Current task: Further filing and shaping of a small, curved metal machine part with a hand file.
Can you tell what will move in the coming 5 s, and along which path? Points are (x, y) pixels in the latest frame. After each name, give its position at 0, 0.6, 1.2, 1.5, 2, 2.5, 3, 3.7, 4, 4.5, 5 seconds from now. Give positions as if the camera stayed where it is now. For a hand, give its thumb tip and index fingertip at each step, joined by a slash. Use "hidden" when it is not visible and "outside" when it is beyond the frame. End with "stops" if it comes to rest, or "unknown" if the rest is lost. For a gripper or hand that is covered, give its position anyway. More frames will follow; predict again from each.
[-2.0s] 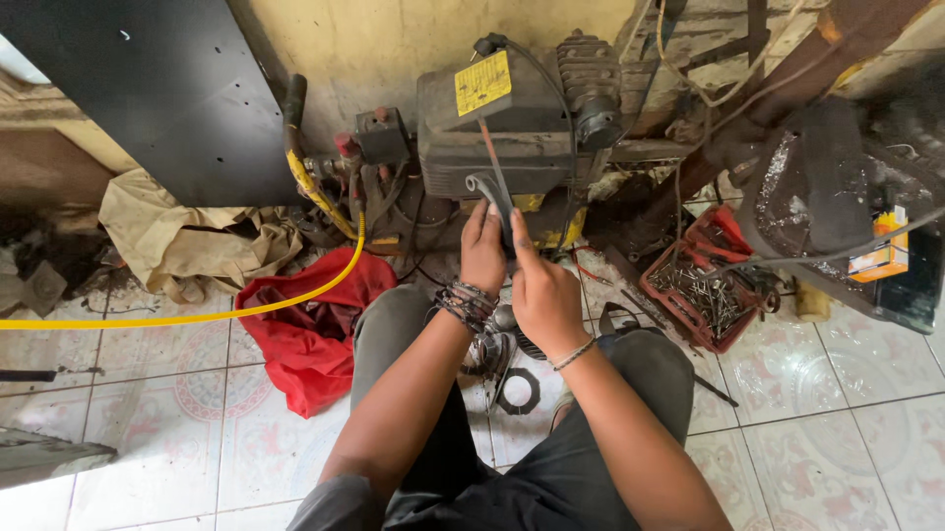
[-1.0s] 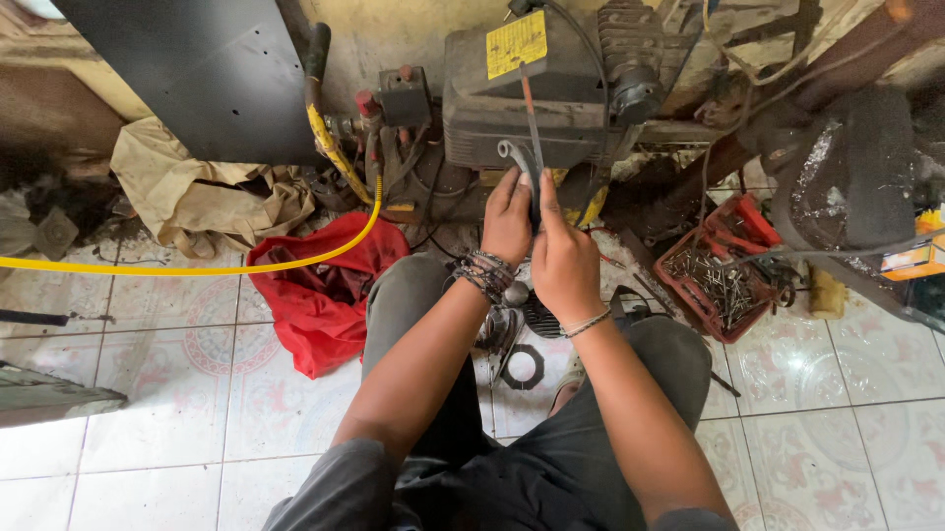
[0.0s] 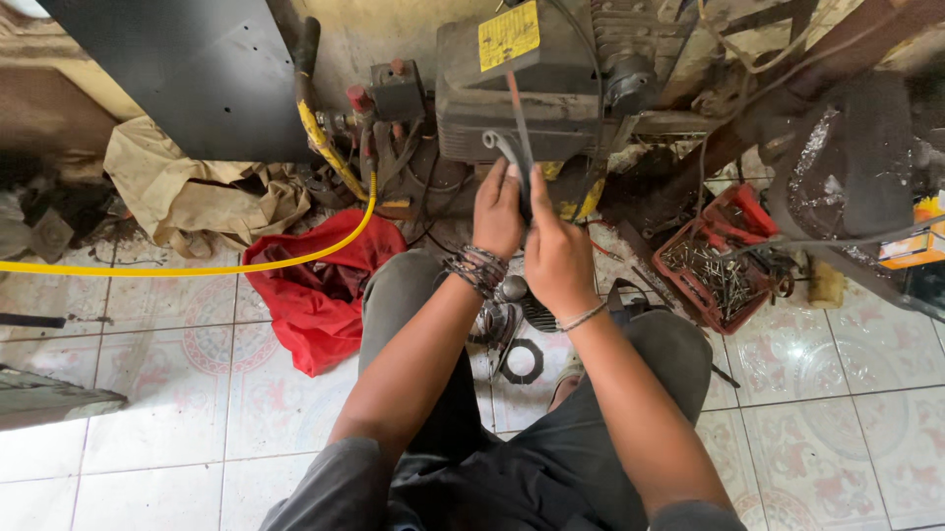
curved gray metal clutch shoe: (512, 155) (524, 160) (528, 164) (528, 167) (529, 171) (513, 160) (530, 162) (517, 165) (505, 157) (504, 156) (494, 161)
thin hacksaw blade with orange marking: (520, 118) (531, 110) (536, 112) (537, 115) (539, 117) (521, 118) (539, 116) (523, 121) (512, 126) (510, 125) (553, 128)
left hand: (518, 167)/(518, 153) (520, 179)/(523, 166) (532, 177)/(530, 168) (533, 177)/(530, 168) (536, 178)/(530, 168) (519, 168)/(516, 157) (538, 173)/(539, 162) (525, 176)/(525, 161) (513, 165)/(508, 153) (512, 159)/(508, 147) (484, 159)/(500, 141)
right hand: (544, 224)/(535, 166) (553, 219)/(544, 164) (554, 222)/(550, 169) (554, 222)/(550, 170) (554, 225)/(549, 171) (545, 226)/(537, 170) (561, 227)/(553, 170) (550, 222)/(540, 163) (543, 232)/(533, 177) (540, 233)/(528, 175) (565, 228)/(565, 180)

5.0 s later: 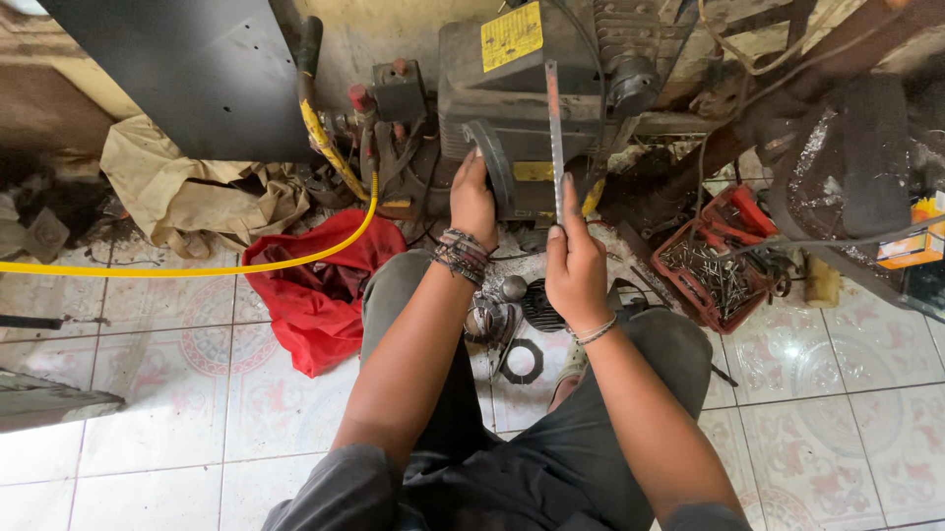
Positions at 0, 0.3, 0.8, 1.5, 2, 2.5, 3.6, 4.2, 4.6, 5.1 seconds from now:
curved gray metal clutch shoe: (495, 162) (508, 164) (522, 167) (520, 165) (528, 172) (514, 169) (512, 170) (489, 163) (494, 161) (513, 164)
thin hacksaw blade with orange marking: (555, 130) (572, 124) (570, 130) (542, 133) (539, 122) (516, 127) (511, 130) (497, 155) (502, 149) (516, 128)
left hand: (485, 160)/(501, 143) (495, 155)/(512, 146) (508, 178)/(518, 165) (513, 157)/(509, 138) (513, 176)/(515, 157) (521, 183)/(525, 168) (512, 186)/(521, 168) (483, 173)/(494, 154) (489, 173)/(496, 149) (511, 173)/(513, 154)
right hand: (566, 229)/(567, 182) (577, 224)/(580, 177) (584, 222)/(584, 173) (562, 230)/(559, 181) (561, 226)/(553, 174) (544, 237)/(532, 178) (540, 235)/(531, 181) (530, 254)/(518, 203) (535, 252)/(523, 201) (541, 232)/(533, 178)

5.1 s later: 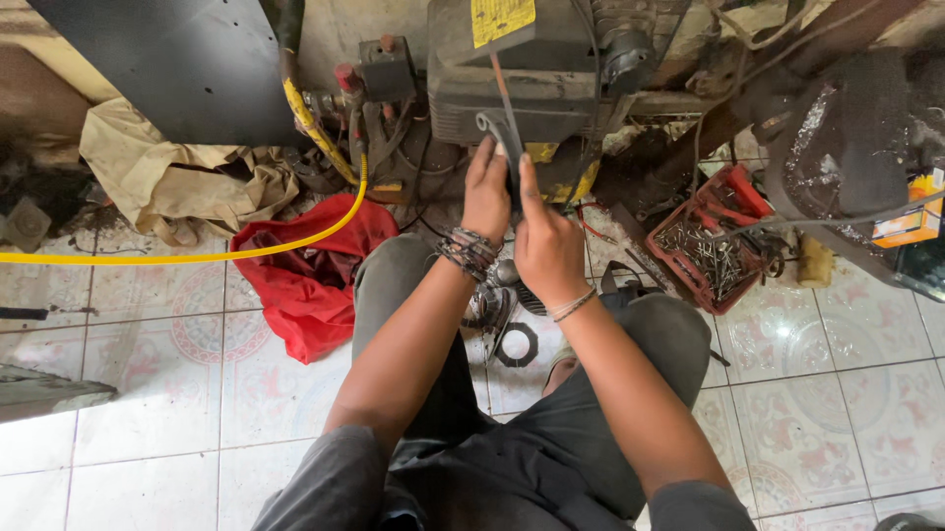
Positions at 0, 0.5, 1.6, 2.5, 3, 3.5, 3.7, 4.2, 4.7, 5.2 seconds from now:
curved gray metal clutch shoe: (505, 143) (507, 142) (515, 156) (525, 151) (525, 153) (527, 164) (525, 169) (508, 168) (487, 159) (486, 151)
thin hacksaw blade with orange marking: (506, 105) (508, 95) (581, 95) (521, 107) (526, 96) (558, 89) (545, 107) (529, 114) (495, 136) (491, 130)
left hand: (502, 153)/(504, 132) (504, 152)/(509, 131) (510, 143)/(526, 141) (523, 166)/(516, 175) (531, 167)/(525, 165) (534, 167)/(527, 157) (527, 172)/(520, 161) (508, 146)/(517, 139) (493, 164)/(500, 150) (471, 146)/(480, 135)
right hand: (534, 213)/(525, 157) (534, 205)/(524, 148) (577, 198)/(589, 149) (557, 207)/(546, 154) (558, 209)/(546, 156) (560, 206)/(564, 150) (548, 210)/(553, 156) (544, 217)/(540, 163) (532, 238)/(515, 181) (527, 230)/(513, 177)

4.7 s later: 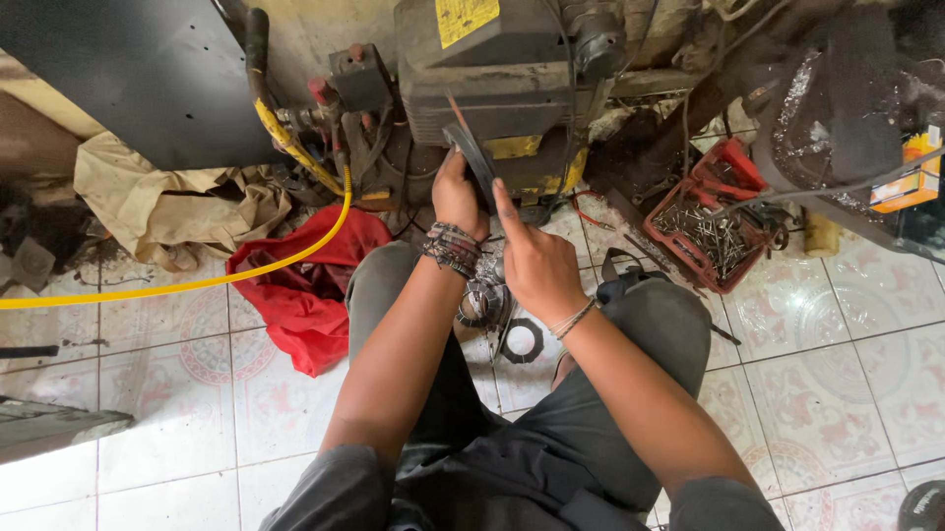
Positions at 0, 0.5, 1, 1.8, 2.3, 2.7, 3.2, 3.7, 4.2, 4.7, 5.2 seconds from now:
curved gray metal clutch shoe: (472, 159) (469, 151) (471, 153) (470, 150) (447, 159) (451, 151) (436, 151) (470, 152) (483, 148) (483, 138) (487, 148)
thin hacksaw blade with orange marking: (471, 137) (468, 132) (462, 119) (461, 116) (445, 153) (449, 146) (489, 138) (525, 110) (483, 121) (483, 121) (481, 106)
left hand: (478, 164)/(484, 149) (453, 148)/(463, 136) (469, 161)/(484, 146) (470, 163)/(485, 149) (457, 158)/(462, 135) (440, 156)/(446, 133) (419, 137)/(437, 140) (460, 130)/(468, 142) (476, 135)/(487, 123) (475, 137)/(489, 129) (490, 152)/(494, 138)
right hand: (518, 237)/(495, 181) (513, 229)/(493, 176) (505, 225)/(485, 167) (508, 223)/(488, 169) (502, 249)/(478, 199) (506, 241)/(482, 190) (540, 238)/(524, 194) (543, 214)/(544, 166) (519, 227)/(506, 181) (517, 224)/(501, 171) (518, 219)/(498, 162)

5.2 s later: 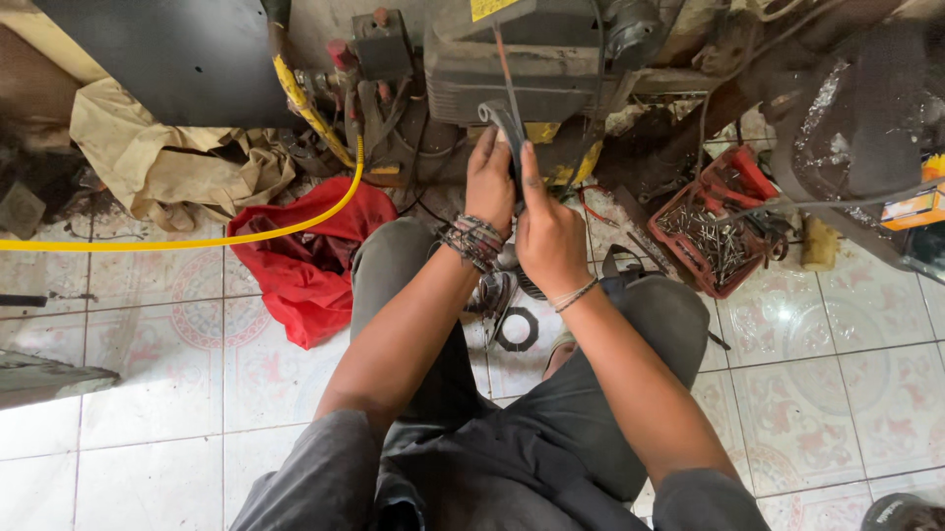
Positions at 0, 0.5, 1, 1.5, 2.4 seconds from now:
curved gray metal clutch shoe: (506, 131) (478, 132) (504, 135) (492, 129) (486, 130)
thin hacksaw blade with orange marking: (509, 86) (487, 119) (507, 85) (500, 103) (497, 116)
left hand: (509, 135)/(514, 122) (498, 131)/(492, 113) (509, 154)/(509, 130) (491, 148)/(492, 122) (483, 144)/(487, 122)
right hand: (534, 206)/(523, 145) (524, 227)/(511, 170) (533, 196)/(523, 136) (531, 213)/(518, 153) (529, 222)/(515, 164)

